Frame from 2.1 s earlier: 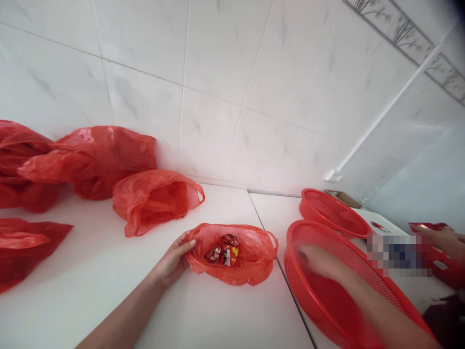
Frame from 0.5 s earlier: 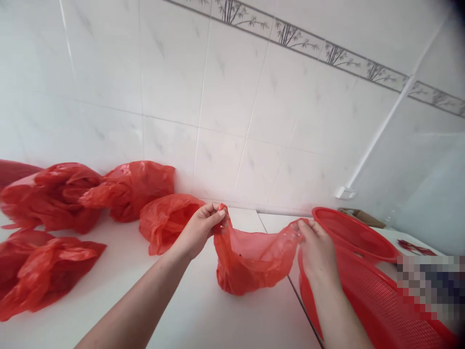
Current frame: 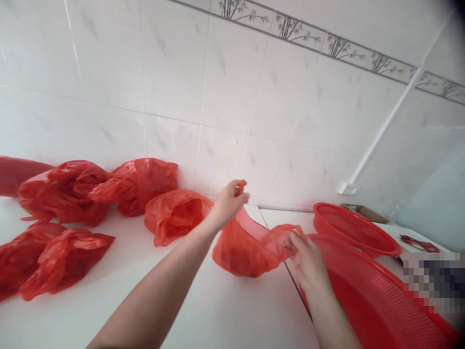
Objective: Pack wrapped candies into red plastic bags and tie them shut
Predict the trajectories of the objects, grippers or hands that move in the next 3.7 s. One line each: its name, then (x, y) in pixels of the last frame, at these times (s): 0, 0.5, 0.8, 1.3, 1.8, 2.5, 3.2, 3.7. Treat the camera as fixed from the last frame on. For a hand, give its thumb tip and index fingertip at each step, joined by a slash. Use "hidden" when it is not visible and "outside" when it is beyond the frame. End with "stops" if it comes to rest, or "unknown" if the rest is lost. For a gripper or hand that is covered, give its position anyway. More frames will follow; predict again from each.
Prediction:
red plastic bag: (248, 250) (235, 251) (233, 253) (232, 261) (231, 263) (232, 262) (232, 267) (236, 268)
left hand: (256, 202)/(254, 191) (205, 221)/(200, 201) (212, 247)/(206, 218) (220, 241)/(226, 239) (230, 249)/(231, 248) (221, 241)/(230, 241) (229, 247)/(234, 246) (231, 260)/(240, 258)
right hand: (290, 233)/(291, 238) (277, 238)/(289, 227) (256, 238)/(263, 223) (249, 233)/(248, 245) (225, 256)/(228, 255) unknown

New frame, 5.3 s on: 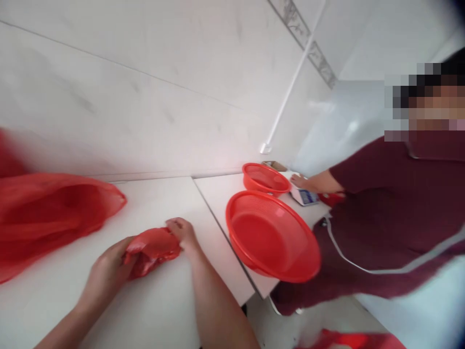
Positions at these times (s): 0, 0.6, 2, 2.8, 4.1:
right hand: (171, 224)/(168, 226) (164, 234)/(165, 233) (170, 230)/(167, 227) stops

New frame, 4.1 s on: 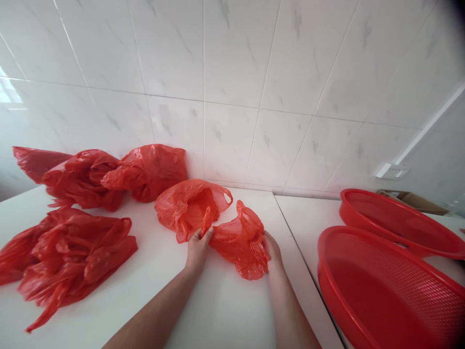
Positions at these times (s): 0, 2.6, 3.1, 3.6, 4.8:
red plastic bag: (241, 242) (235, 244) (236, 250) stops
left hand: (213, 228)/(213, 234) (219, 256)/(224, 248) (229, 237)/(241, 215) (221, 249)/(233, 235) (228, 249)/(235, 249)
right hand: (254, 236)/(256, 236) (262, 236)/(260, 245) (241, 258)/(244, 258) (259, 240)/(257, 239) (261, 231)/(258, 228)

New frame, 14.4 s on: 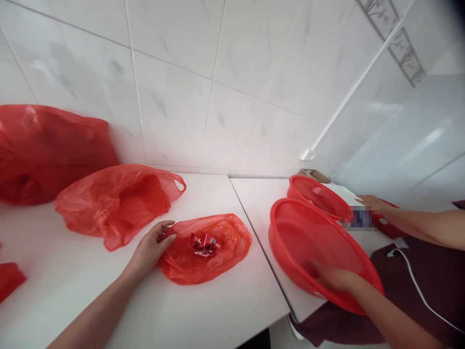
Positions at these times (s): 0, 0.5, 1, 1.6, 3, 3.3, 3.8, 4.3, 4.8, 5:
red plastic bag: (206, 250) (205, 250) (205, 250) (207, 251) (208, 251) (207, 251) (204, 252) (200, 252) (203, 232) (210, 236)
red and gold candy packet: hidden hidden (293, 231) (191, 255) (191, 255) (191, 255) (191, 255) (191, 255) hidden hidden
left hand: (176, 234)/(174, 224) (176, 234)/(174, 224) (177, 234)/(174, 224) (176, 234)/(174, 224) (176, 234)/(175, 224) (175, 234)/(174, 225) (174, 235)/(175, 224) (172, 254)/(162, 229) (162, 187)/(163, 170) (165, 184)/(169, 168)

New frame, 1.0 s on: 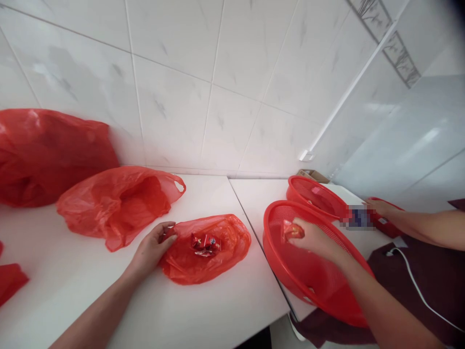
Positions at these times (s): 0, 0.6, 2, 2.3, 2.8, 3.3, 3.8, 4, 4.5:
red plastic bag: (206, 250) (208, 251) (209, 251) (207, 251) (205, 252) (200, 252) (204, 231) (210, 236) (193, 249)
red and gold candy packet: (292, 231) (192, 255) (192, 255) (192, 255) (192, 255) (192, 255) hidden hidden hidden
left hand: (178, 234)/(175, 225) (177, 235)/(175, 225) (177, 234)/(176, 225) (176, 235)/(175, 225) (175, 236)/(176, 225) (173, 254)/(163, 230) (163, 188)/(164, 172) (167, 185)/(171, 169) (164, 179)/(162, 176)
right hand: (293, 239)/(299, 236) (249, 225)/(250, 217) unknown

